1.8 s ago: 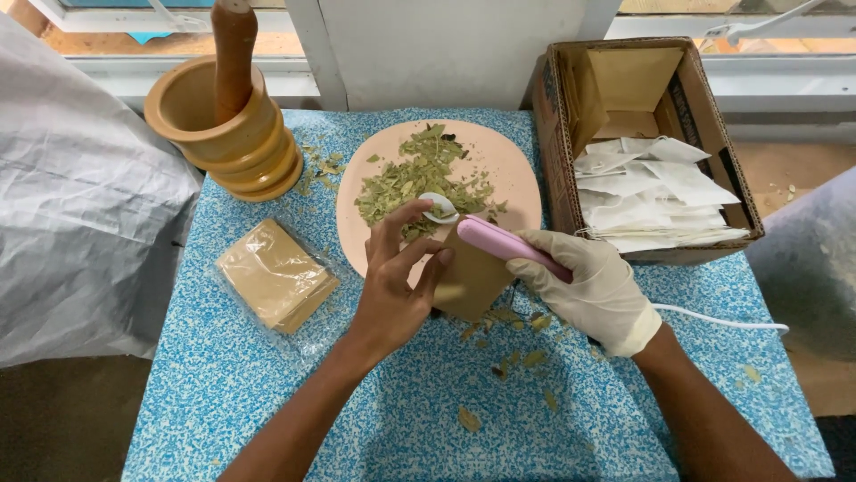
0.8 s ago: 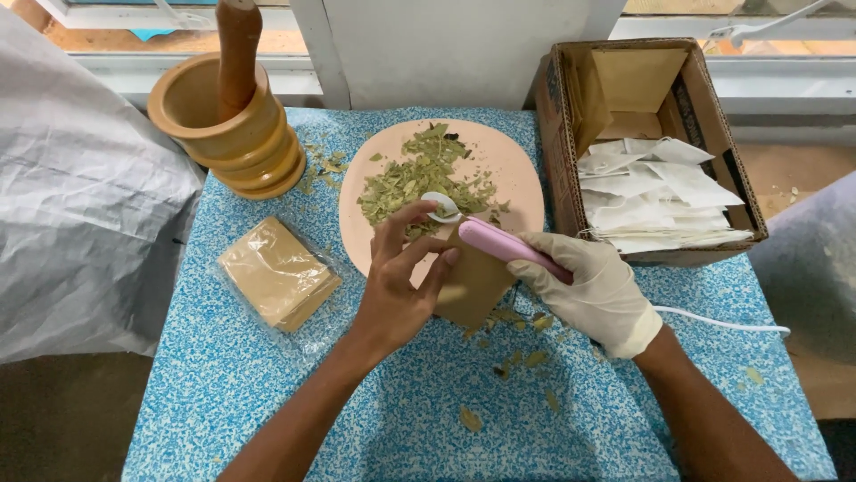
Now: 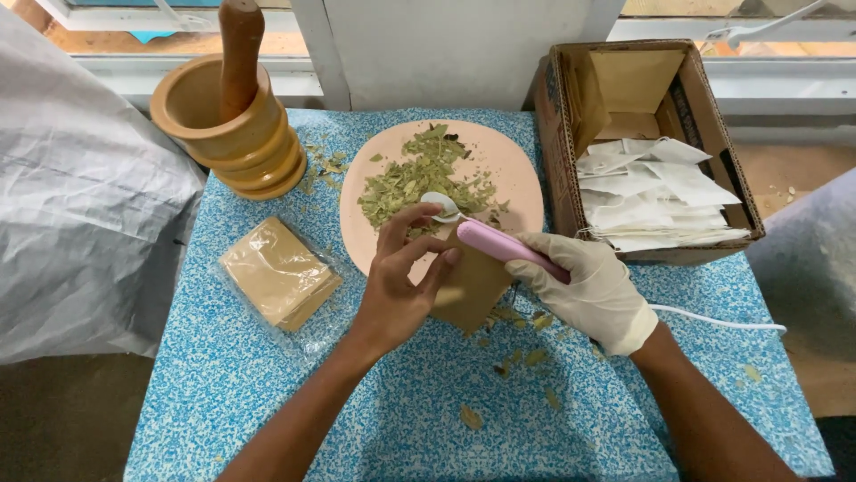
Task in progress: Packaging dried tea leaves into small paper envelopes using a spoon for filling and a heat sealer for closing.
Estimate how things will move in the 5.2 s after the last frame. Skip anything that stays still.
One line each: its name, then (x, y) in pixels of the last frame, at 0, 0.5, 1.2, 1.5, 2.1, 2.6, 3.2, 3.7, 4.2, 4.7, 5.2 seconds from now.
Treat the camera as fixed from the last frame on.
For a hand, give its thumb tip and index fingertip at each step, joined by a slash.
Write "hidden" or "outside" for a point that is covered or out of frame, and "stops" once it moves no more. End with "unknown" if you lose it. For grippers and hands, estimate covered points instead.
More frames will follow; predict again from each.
pink heat sealer: (531, 257) (530, 259) (528, 260) (529, 260) (528, 257) (692, 295) (707, 333) (723, 335) stops
brown paper envelope: (471, 285) (469, 285) (470, 281) (470, 286) (469, 287) (462, 263) (463, 259) (461, 261) (494, 234) (700, 54) (627, 83)
left hand: (457, 251)/(456, 255) (456, 251)/(457, 253) (458, 253)/(457, 255) (457, 251)/(458, 255) (456, 251)/(457, 257) (438, 239)/(441, 239) (439, 238)/(443, 239) (440, 237)/(441, 243) (471, 243)/(471, 251) (626, 95)/(607, 119) (597, 134)/(600, 100)
right hand: (511, 266)/(515, 239) (510, 266)/(514, 240) (504, 274)/(507, 247) (510, 268)/(514, 244) (505, 267)/(510, 240) (668, 312)/(666, 238) (692, 354)/(718, 299) (483, 264)/(495, 207) (496, 202)/(492, 182) (707, 65)/(702, 61) (642, 82)/(636, 88)

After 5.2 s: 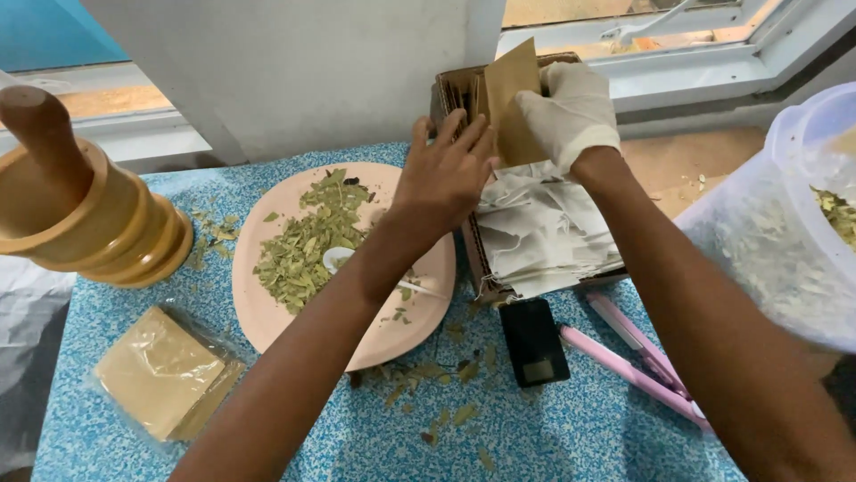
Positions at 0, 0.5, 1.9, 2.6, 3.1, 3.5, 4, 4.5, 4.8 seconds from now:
brown paper envelope: (516, 104) (494, 115) hidden hidden hidden hidden hidden hidden hidden
small white tea bag: hidden hidden hidden (577, 169) (571, 152) (457, 208) (370, 320) (368, 349) (369, 364)
left hand: (496, 161)/(495, 123) (483, 151)/(485, 128) (487, 148)/(486, 124) (550, 169)/(552, 165) (549, 177)/(549, 159) (500, 228)/(474, 188) (379, 319)/(374, 325) (357, 339)/(355, 335) (356, 341)/(359, 337)
right hand: (531, 103)/(527, 109) (492, 110)/(508, 124) (472, 120)/(471, 132) (565, 179)/(563, 149) (591, 134)/(596, 135) (463, 201)/(462, 175) (358, 314)/(363, 282) (373, 344)/(372, 324) (374, 339)/(370, 325)

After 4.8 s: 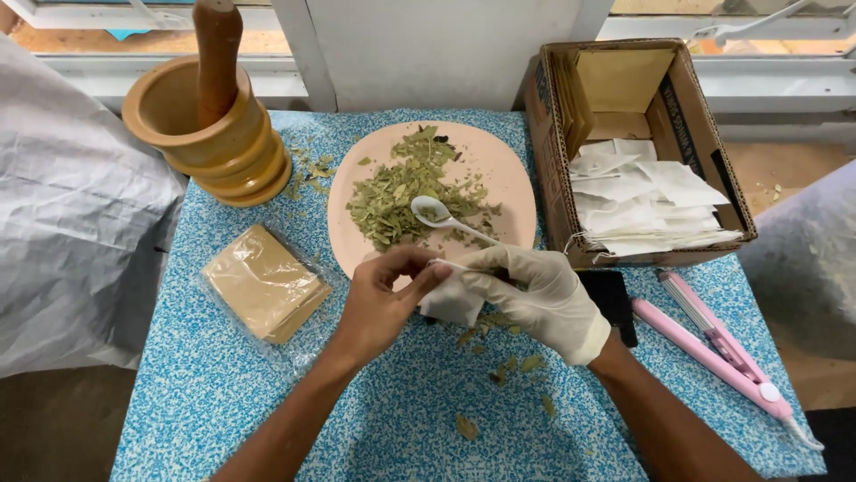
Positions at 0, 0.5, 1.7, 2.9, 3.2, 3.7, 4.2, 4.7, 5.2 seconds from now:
small white tea bag: (453, 295) (465, 290) (492, 277) (470, 294) (469, 295) (469, 295) (465, 289) (469, 282) (467, 281)
left hand: (447, 270)/(446, 270) (450, 273)/(454, 272) (434, 281)/(435, 280) (454, 287)/(455, 280) (452, 287)/(454, 277) (454, 284)/(457, 276) (448, 281)/(451, 274) stops
right hand: (462, 272)/(457, 260) (446, 281)/(443, 262) (479, 257)/(483, 247) (462, 268)/(463, 256) (459, 267)/(462, 256) (460, 267)/(464, 256) (474, 268)/(469, 237) (507, 306)/(522, 257) (564, 323)/(575, 287)

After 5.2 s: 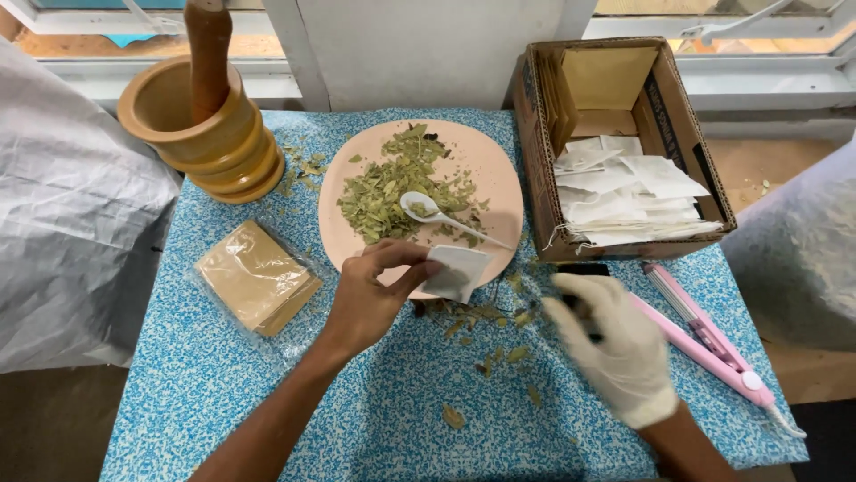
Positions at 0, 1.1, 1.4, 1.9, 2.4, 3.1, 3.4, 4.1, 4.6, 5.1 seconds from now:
pink heat sealer: (695, 335) (621, 310) (526, 276) (506, 275) (507, 280) (503, 282) (503, 283) (504, 283) stops
small white tea bag: (455, 272) (463, 277) (452, 267) (460, 272) (463, 285) (460, 290) stops
left hand: (430, 269)/(435, 254) (443, 277)/(444, 262) (435, 270)/(434, 257) (440, 276)/(442, 263) (444, 284)/(449, 270) (447, 286)/(450, 269) (446, 286)/(451, 269) (447, 286)/(452, 270) stops
right hand: (549, 312)/(560, 276) (580, 334)/(596, 263) (502, 306)/(510, 227) (493, 296)/(494, 231) (483, 299)/(490, 249) (476, 298)/(479, 252) (473, 299)/(481, 250) (479, 299)/(470, 255) (498, 296)/(492, 260) (495, 298)/(495, 261)

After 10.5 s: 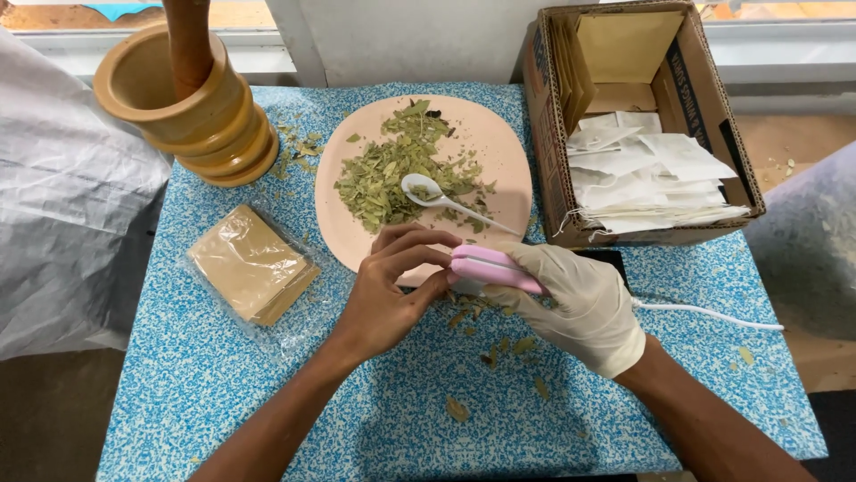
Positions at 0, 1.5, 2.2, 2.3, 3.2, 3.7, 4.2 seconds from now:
pink heat sealer: (519, 274) (521, 269) (519, 275) (518, 275) (676, 307) (714, 305) (703, 304)
small white tea bag: (469, 284) (473, 281) (472, 286) (472, 286) (467, 263) (464, 258) (459, 256)
left hand: (454, 273)/(456, 270) (456, 278)/(458, 267) (460, 278)/(457, 271) (460, 278)/(458, 272) (449, 266)/(452, 254) (446, 263)/(448, 251) (443, 261)/(445, 251)
right hand: (485, 281)/(504, 252) (489, 279)/(503, 249) (487, 287)/(505, 250) (487, 287)/(504, 250) (634, 330)/(645, 241) (672, 309)/(705, 275) (655, 323)/(723, 271)

